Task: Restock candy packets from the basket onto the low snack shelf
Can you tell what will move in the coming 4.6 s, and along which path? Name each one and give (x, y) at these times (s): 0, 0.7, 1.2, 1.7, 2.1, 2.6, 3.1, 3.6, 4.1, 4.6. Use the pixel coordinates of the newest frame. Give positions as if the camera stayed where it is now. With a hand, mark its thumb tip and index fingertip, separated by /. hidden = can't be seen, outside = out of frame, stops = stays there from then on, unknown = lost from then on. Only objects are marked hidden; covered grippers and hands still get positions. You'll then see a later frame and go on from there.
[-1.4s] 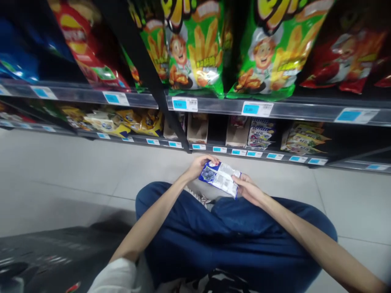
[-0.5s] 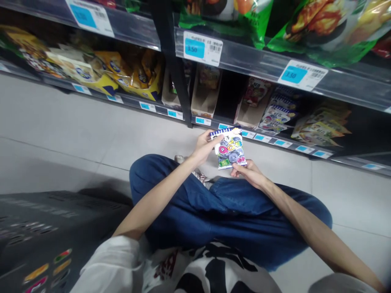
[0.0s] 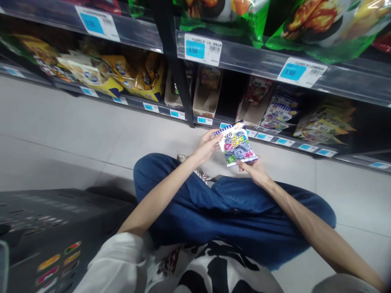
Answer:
blue and white candy packet: (236, 145) (228, 150) (227, 150) (237, 143) (239, 147) (249, 178) (253, 179) (284, 159) (288, 115) (272, 123)
left hand: (225, 134)/(221, 132) (215, 125)/(234, 135) (214, 126)/(236, 140) (230, 145)/(233, 129) (234, 155)/(237, 139) (246, 148)/(248, 143) (269, 136)/(270, 131) (270, 140)/(272, 132) (267, 141)/(270, 131) (273, 141)/(271, 133)
right hand: (235, 162)/(241, 165) (231, 172)/(223, 172) (229, 172)/(225, 168) (236, 160)/(240, 156) (237, 156)/(238, 147) (257, 184)/(252, 175) (265, 187)/(256, 179) (290, 168)/(289, 161) (297, 122)/(292, 114) (280, 125)/(277, 120)

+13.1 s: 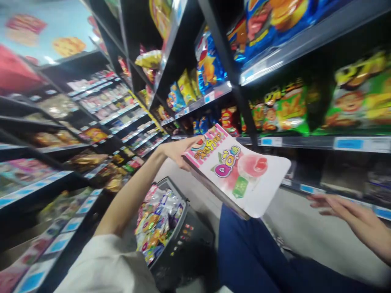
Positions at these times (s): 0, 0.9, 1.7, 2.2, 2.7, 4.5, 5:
pink cardboard candy display box: (235, 173) (319, 224) (318, 229) (321, 228) (315, 228) (300, 224) (288, 207)
left hand: (190, 172)/(210, 144) (303, 215)/(309, 191) (314, 222)/(318, 193) (315, 224)/(322, 194) (299, 202)/(291, 197) (286, 212)/(285, 204) unknown
right hand: (339, 197)/(323, 196) (339, 201)/(339, 190) (324, 212)/(317, 202) (371, 203)/(353, 192) (334, 212)/(315, 203) (329, 197)/(327, 185) (333, 198)/(325, 186)

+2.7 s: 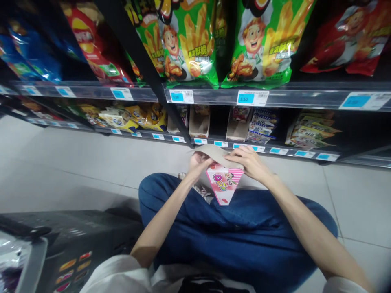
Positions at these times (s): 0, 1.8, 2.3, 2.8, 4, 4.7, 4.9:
pink cardboard candy display box: (224, 177) (211, 176) (204, 166) (197, 156) outside (345, 188) (330, 175)
display box of yellow candy packets: (312, 131) (312, 131) (312, 131) (312, 131) (315, 129) (325, 128) (325, 128)
left hand: (213, 161)/(207, 157) (204, 173)/(203, 164) unknown
right hand: (234, 161)/(223, 158) (230, 146)/(229, 137) (232, 146)/(228, 138) (227, 141)/(227, 142) outside (352, 203)/(345, 202) (341, 188)/(335, 189)

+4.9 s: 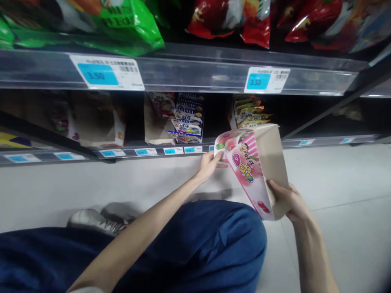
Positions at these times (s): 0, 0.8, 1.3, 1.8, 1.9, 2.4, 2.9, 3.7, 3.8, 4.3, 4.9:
pink cardboard candy display box: (257, 171) (224, 131) (221, 123) (219, 121) stops
red cardboard candy display box: (158, 120) (158, 120) (158, 120) (158, 120) (162, 122) (141, 138) (127, 199) (128, 212) (126, 218) (140, 211) (121, 226)
left hand: (225, 152)/(225, 153) (208, 139)/(215, 139) (214, 148)/(214, 141) (152, 135)/(143, 125) (154, 131)/(143, 122) (112, 153)/(123, 154) (97, 202)/(111, 205) (94, 211)/(112, 210) (94, 211)/(110, 215) (101, 223)/(118, 223) (29, 241)/(33, 256)
right hand: (268, 182)/(265, 180) (230, 142)/(231, 137) (226, 141)/(235, 137) (215, 146)/(217, 145) (208, 151)/(212, 150) (171, 159)/(173, 159) (143, 166)/(110, 169) (144, 184)/(103, 167) (142, 190)/(99, 162) (126, 179)/(139, 163) (148, 171)/(170, 167)

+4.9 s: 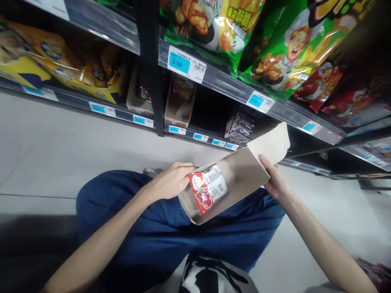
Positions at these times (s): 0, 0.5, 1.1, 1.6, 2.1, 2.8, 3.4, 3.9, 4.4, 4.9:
red cardboard candy display box: (227, 181) (213, 180) (205, 159) (219, 130) (224, 124) (230, 123) stops
red and white candy packet: (208, 188) (208, 188) (208, 188) (208, 188) (208, 188) (240, 126) (239, 118) (230, 114) (224, 111) (224, 111)
left hand: (187, 175)/(190, 183) (177, 166)/(170, 176) (166, 154)/(162, 157) (191, 136)/(188, 138) (204, 126)/(203, 127) (211, 124)/(215, 119) (220, 112)/(217, 112) (226, 105)/(226, 97) (230, 129)/(225, 130) (222, 137)/(222, 138)
right hand: (261, 156)/(257, 156) (245, 162)/(261, 158) (243, 140)/(224, 138) (226, 136)/(224, 129) (227, 138)/(224, 136) (207, 187)/(204, 185) (205, 191)/(202, 190) (207, 194)/(202, 190) (202, 219)/(197, 206) (260, 146)/(255, 141)

